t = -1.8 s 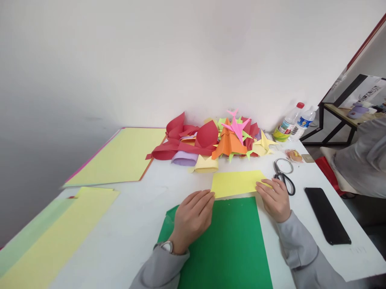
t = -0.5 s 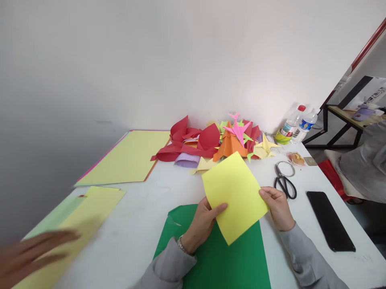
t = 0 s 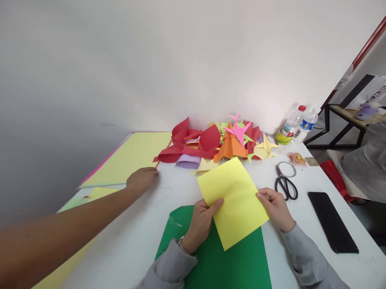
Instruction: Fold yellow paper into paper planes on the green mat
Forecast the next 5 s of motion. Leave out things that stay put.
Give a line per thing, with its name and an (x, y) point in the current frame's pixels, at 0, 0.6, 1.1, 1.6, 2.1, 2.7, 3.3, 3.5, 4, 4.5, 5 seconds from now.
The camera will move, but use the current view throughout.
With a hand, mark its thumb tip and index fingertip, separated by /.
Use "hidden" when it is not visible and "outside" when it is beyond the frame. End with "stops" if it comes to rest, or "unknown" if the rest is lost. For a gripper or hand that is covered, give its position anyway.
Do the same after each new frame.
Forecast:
yellow square paper sheet: (233, 202) (242, 202) (243, 202) (249, 192) (234, 189) (236, 195) (233, 194) (232, 193) (220, 192) (226, 193) (234, 190)
left hand: (223, 199)/(225, 196) (223, 199)/(227, 198) (226, 202)/(227, 207) (226, 200)/(223, 207) (240, 206)/(240, 219) (236, 216)/(242, 212) (236, 213)/(239, 212) (235, 213)/(239, 212) (225, 206)/(229, 206) (230, 210)/(235, 210) (230, 209)/(233, 209)
right hand: (256, 194)/(254, 198) (260, 189)/(258, 196) (260, 189)/(260, 194) (269, 193)/(263, 191) (248, 216)/(240, 211) (249, 213)/(242, 208) (244, 214)/(239, 212) (244, 213)/(239, 212) (257, 199)/(253, 200) (247, 209)/(240, 207) (250, 208)/(242, 207)

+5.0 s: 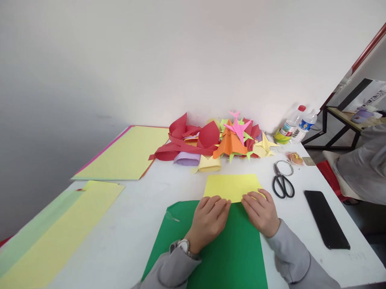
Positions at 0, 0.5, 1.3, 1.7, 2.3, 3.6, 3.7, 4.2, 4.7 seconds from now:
yellow square paper sheet: (232, 187) (241, 184) (238, 188) (239, 192) (233, 187) (211, 183) (211, 183) (205, 178) (201, 176)
black-handled scissors: (281, 181) (281, 181) (281, 181) (281, 181) (281, 181) (278, 178) (278, 180) (271, 183) (268, 198)
left hand: (228, 205)/(232, 205) (213, 197)/(218, 198) (214, 198)/(220, 195) (230, 212)/(238, 210) (212, 198)/(216, 198) (209, 187)/(208, 178) (208, 186)/(208, 178) (206, 185)/(204, 176) (204, 184)/(203, 176)
right hand: (249, 204)/(240, 203) (261, 195)/(253, 195) (259, 196)/(253, 195) (241, 210)/(236, 210) (262, 191)/(255, 192) (280, 185)/(281, 177) (281, 187)/(282, 177) (273, 182)/(270, 179) (283, 189)/(252, 187)

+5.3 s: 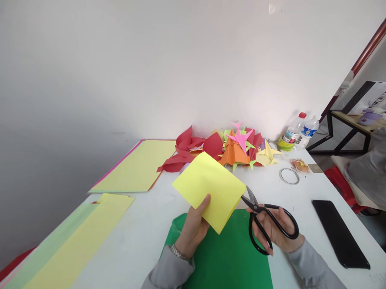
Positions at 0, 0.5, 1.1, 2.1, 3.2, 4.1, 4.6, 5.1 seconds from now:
yellow square paper sheet: (209, 189) (212, 192) (211, 188) (214, 194) (215, 200) (214, 198) (219, 178) (226, 172)
black-handled scissors: (267, 220) (268, 216) (264, 218) (256, 221) (256, 220) (257, 218) (262, 218) (265, 218)
left hand: (210, 195)/(209, 187) (211, 198)/(209, 186) (212, 203)/(209, 186) (214, 201)/(210, 186) (213, 201)/(213, 195) (213, 200)/(210, 193) (217, 180)/(215, 172) (223, 172)/(220, 163)
right hand: (278, 205)/(249, 212) (278, 202)/(253, 205) (277, 212)/(251, 207) (266, 215)/(243, 211) (259, 205)/(240, 210) (261, 203)/(241, 211) (266, 205)/(244, 212) (268, 205)/(244, 209)

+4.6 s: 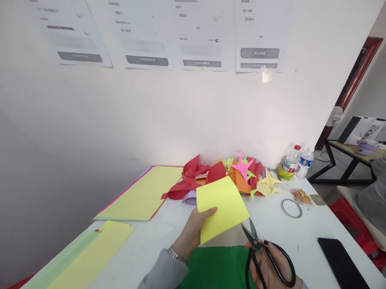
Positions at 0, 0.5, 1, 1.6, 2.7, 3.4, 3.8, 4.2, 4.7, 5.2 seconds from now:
yellow square paper sheet: (221, 208) (229, 201) (226, 201) (227, 202) (207, 223) (208, 222) (210, 223) (215, 229) (217, 231) (217, 233)
black-handled scissors: (263, 254) (266, 254) (266, 252) (267, 254) (258, 270) (258, 269) (258, 268) (258, 267) (259, 266) (260, 263)
left hand: (219, 209)/(217, 201) (225, 202)/(223, 192) (225, 201)/(222, 191) (226, 204)/(222, 194) (208, 227)/(205, 219) (207, 227)/(205, 219) (209, 229)/(206, 221) (214, 232)/(210, 223) (215, 233)/(211, 221) (213, 230)/(211, 220)
right hand: (267, 240)/(245, 247) (268, 239)/(245, 244) (267, 238)/(247, 241) (268, 237)/(248, 239) (259, 252)/(237, 259) (260, 248)/(238, 253) (260, 248)/(239, 252) (261, 244)/(239, 251) (263, 246)/(243, 253) (267, 238)/(241, 251)

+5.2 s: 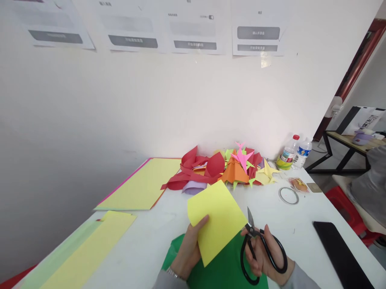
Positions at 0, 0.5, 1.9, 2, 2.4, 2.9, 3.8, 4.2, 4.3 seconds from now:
yellow square paper sheet: (217, 220) (214, 221) (214, 223) (215, 223) (214, 223) (209, 217) stops
right hand: (265, 223)/(240, 234) (259, 219)/(236, 232) (266, 224)/(237, 237) (265, 224)/(236, 237) (264, 226)/(238, 240) stops

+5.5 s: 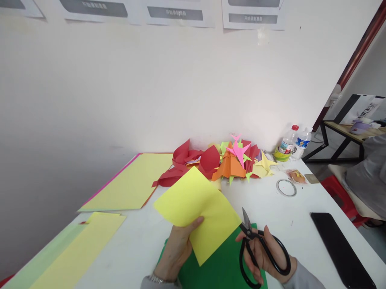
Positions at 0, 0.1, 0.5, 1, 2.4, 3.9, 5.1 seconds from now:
yellow square paper sheet: (198, 213) (197, 213) (198, 212) (202, 214) (200, 215) (203, 216) (207, 218)
left hand: (203, 216)/(196, 201) (203, 216)/(195, 200) (203, 216)/(194, 200) (205, 218)/(198, 203) (206, 219)/(198, 203) (208, 219)/(201, 203) (211, 221)/(205, 206)
right hand: (267, 221)/(236, 242) (267, 222)/(236, 242) (266, 221)/(235, 242) (268, 220)/(235, 242) (267, 220)/(235, 237) (266, 224)/(236, 219) (265, 223)/(235, 221)

